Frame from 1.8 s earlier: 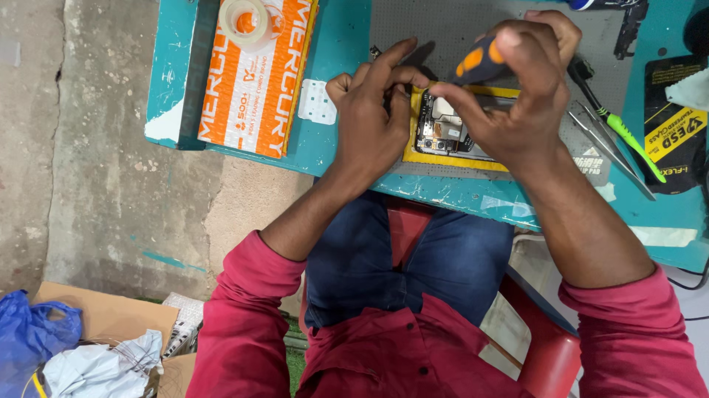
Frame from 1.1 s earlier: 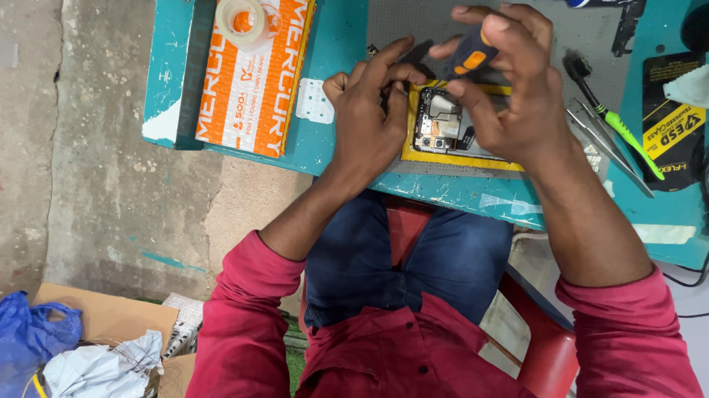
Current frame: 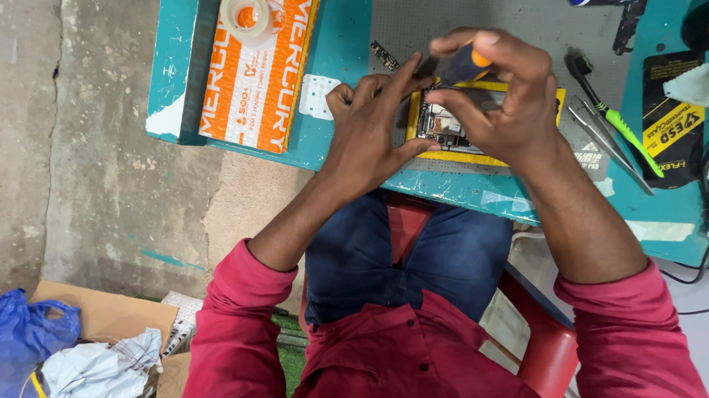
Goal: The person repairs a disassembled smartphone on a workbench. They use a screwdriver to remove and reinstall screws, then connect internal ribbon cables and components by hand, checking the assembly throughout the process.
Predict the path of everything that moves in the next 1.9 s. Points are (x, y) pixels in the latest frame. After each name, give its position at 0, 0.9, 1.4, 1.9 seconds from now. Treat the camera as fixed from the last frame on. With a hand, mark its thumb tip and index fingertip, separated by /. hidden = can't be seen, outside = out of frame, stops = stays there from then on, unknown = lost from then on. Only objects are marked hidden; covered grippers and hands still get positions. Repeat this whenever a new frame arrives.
black and orange screwdriver: (462, 67) (447, 60) (446, 87) (432, 93)
left hand: (439, 152)/(411, 54) (436, 154)/(414, 59) (430, 167)/(404, 77) (434, 169)/(382, 66)
right hand: (414, 90)/(476, 26) (411, 68)/(452, 14) (420, 104)/(441, 38) (434, 102)/(437, 51)

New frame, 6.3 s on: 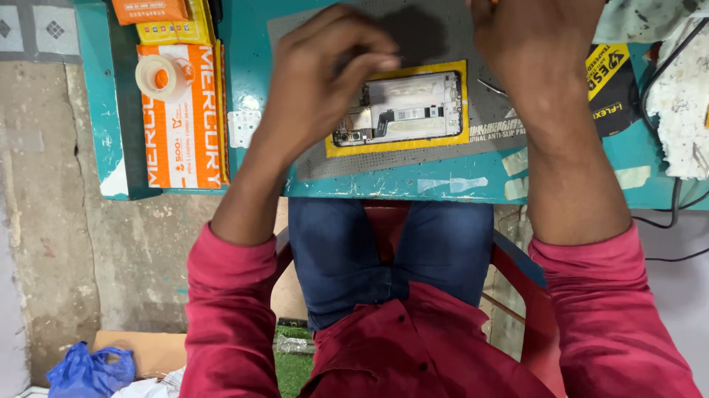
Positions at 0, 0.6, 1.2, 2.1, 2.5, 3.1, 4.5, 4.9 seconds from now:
black ribbon cable: hidden hidden hidden outside (414, 30) outside outside outside
small circuit board: hidden (443, 13) (429, 25) stops
left hand: (387, 61)/(379, 52) (417, 23)/(430, 7) outside outside (386, 24)/(404, 16) outside outside outside
right hand: (493, 4)/(497, 1) (462, 17)/outside (445, 19)/(449, 20) unknown

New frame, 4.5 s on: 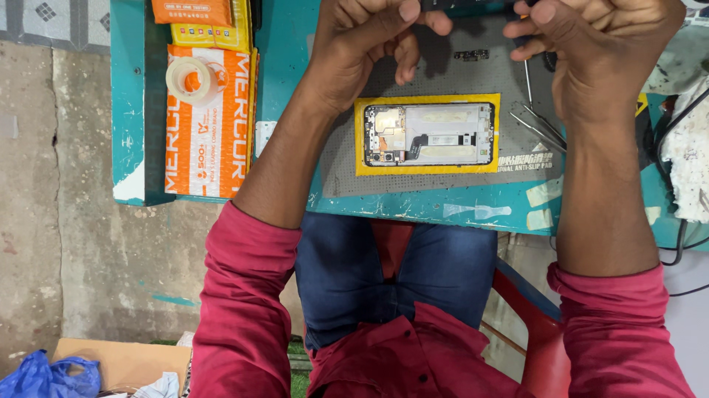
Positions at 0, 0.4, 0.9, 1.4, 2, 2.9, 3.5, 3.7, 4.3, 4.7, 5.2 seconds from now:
black ribbon cable: (474, 6) (473, 7) (489, 24) (502, 44) (473, 73) (466, 18) (442, 119) (443, 114) (439, 125) stops
left hand: (408, 4)/(419, 19) (417, 15)/(431, 20) (441, 50)/(454, 35) (464, 97)/(467, 82) (460, 58)/(462, 44) (422, 8)/(421, 13) (410, 110)/(416, 96) (408, 110)/(415, 95) (399, 117)/(406, 111) (401, 116)/(408, 115) (394, 114)/(410, 117)
right hand: (546, 10)/(541, 10) (553, 6)/(546, 3) outside/(557, 0) (555, 7)/(546, 9) (468, 48)/(474, 25) (507, 26)/(508, 14) (489, 124)/(479, 112) (490, 121)/(482, 109) (481, 133)/(474, 123) (486, 130)/(478, 122) (487, 129)/(477, 121)

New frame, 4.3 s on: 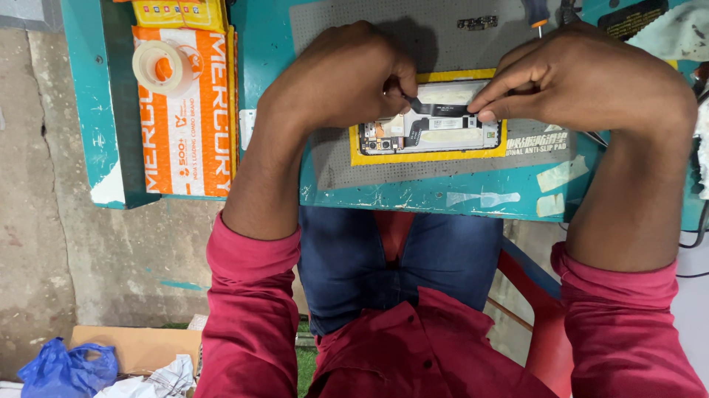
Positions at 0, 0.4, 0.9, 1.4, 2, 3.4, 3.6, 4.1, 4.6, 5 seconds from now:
black ribbon cable: (441, 109) (443, 111) (444, 113) (442, 112) (406, 104) (403, 103) (400, 102) (398, 119) (397, 115) (416, 132)
left hand: (396, 102)/(404, 95) (398, 101)/(406, 100) (391, 99)/(408, 101) (388, 94)/(403, 94) (395, 107)/(400, 79) (395, 89)/(402, 78) (385, 94)/(399, 85) (390, 124)/(398, 106) (391, 109)/(401, 93) (403, 125)/(410, 111)
right hand: (487, 118)/(480, 106) (493, 114)/(483, 104) (494, 113)/(483, 104) (487, 110)/(484, 98) (414, 117)/(407, 107) (413, 120)/(399, 114) (428, 121)/(400, 114) (421, 140)/(397, 125) (421, 138)/(411, 130) (434, 147)/(420, 142)

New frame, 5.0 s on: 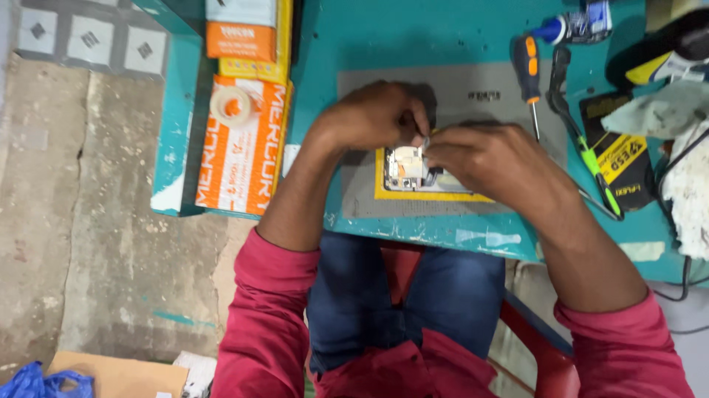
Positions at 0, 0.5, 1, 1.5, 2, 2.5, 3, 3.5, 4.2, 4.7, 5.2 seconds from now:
black ribbon cable: (427, 149) (428, 144) (452, 146) (453, 150) (419, 150) (438, 150) (435, 153) (458, 152) stops
small circuit board: (484, 95) (484, 95) (484, 95) (484, 95) (484, 95) (492, 123) (500, 151) (490, 154) stops
left hand: (416, 145)/(422, 135) (411, 151)/(416, 131) (414, 148)/(417, 125) (415, 150)/(416, 127) (414, 147)/(417, 128) (412, 148)/(421, 127) (425, 139)/(436, 132) (446, 153)/(466, 132) (447, 159)/(473, 130) (447, 160)/(473, 132) (458, 163)/(487, 136)
right hand: (441, 160)/(431, 154) (432, 163)/(434, 144) (494, 149)/(487, 138) (503, 153)/(487, 147) (493, 100)/(496, 83) (501, 92)/(505, 89) (500, 156)/(506, 135) (492, 170)/(494, 153) (490, 166)/(493, 151) (485, 166)/(490, 157) (483, 167)/(493, 155)

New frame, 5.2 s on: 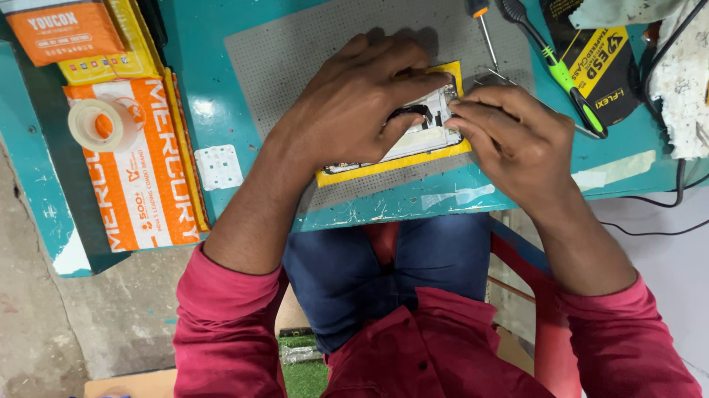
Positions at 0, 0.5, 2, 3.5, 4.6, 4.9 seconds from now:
black ribbon cable: (415, 111) (411, 113) (414, 123) (400, 126) stops
left hand: (416, 125)/(443, 81) (415, 125)/(445, 89) (415, 122)/(435, 105) (427, 131)/(442, 95) (426, 132)/(445, 92) (422, 138)/(446, 88)
right hand: (448, 121)/(457, 104) (451, 121)/(467, 105) (453, 124)/(465, 100) (461, 119)/(468, 105) (477, 107)/(476, 95) (481, 104)/(479, 93)

